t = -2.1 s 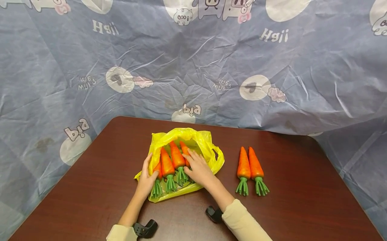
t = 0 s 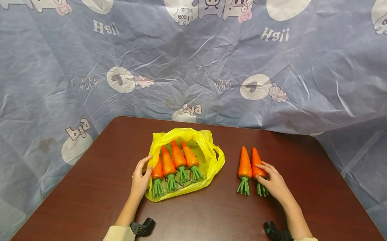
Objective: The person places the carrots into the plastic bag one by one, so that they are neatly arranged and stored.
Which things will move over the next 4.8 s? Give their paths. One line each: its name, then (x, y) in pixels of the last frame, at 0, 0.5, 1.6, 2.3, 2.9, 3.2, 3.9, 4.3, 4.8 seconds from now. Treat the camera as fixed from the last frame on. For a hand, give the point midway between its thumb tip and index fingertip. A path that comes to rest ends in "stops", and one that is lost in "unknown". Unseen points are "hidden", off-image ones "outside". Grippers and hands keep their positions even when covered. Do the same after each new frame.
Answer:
orange toy carrot with green leaves: (258, 168) (265, 165) (231, 169) (214, 172) (205, 165) (201, 159) (200, 154) (199, 150) (198, 150)
right hand: (261, 171) (266, 167) (235, 177) (217, 179) (207, 171) (203, 163) (202, 156) (202, 151) (201, 152)

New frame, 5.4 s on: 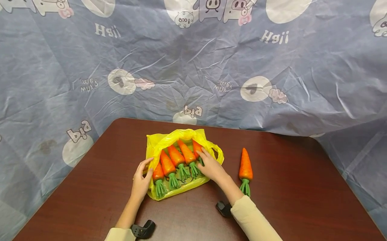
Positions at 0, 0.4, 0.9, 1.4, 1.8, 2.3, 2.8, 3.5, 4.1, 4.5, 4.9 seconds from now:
orange toy carrot with green leaves: (198, 151) (204, 163) stops
orange toy carrot with green leaves: (246, 169) (246, 169) (246, 169) (246, 169) (246, 170) (246, 170) (248, 168) (226, 174) (207, 180) (197, 168) (191, 161)
yellow plastic bag: (182, 162) (186, 168) stops
right hand: (202, 158) (206, 168) (213, 167) (242, 165) (247, 169) (247, 173) (250, 170) (229, 177) (208, 183) (198, 170) (192, 160)

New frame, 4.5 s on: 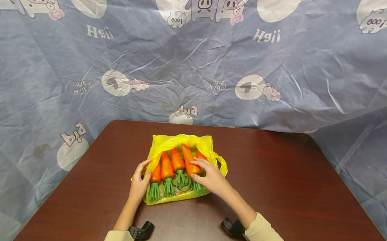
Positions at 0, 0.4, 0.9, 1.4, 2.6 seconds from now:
orange toy carrot with green leaves: (193, 167) (188, 161) (185, 156) stops
right hand: (194, 169) (188, 160) (184, 154) (184, 151) (226, 153)

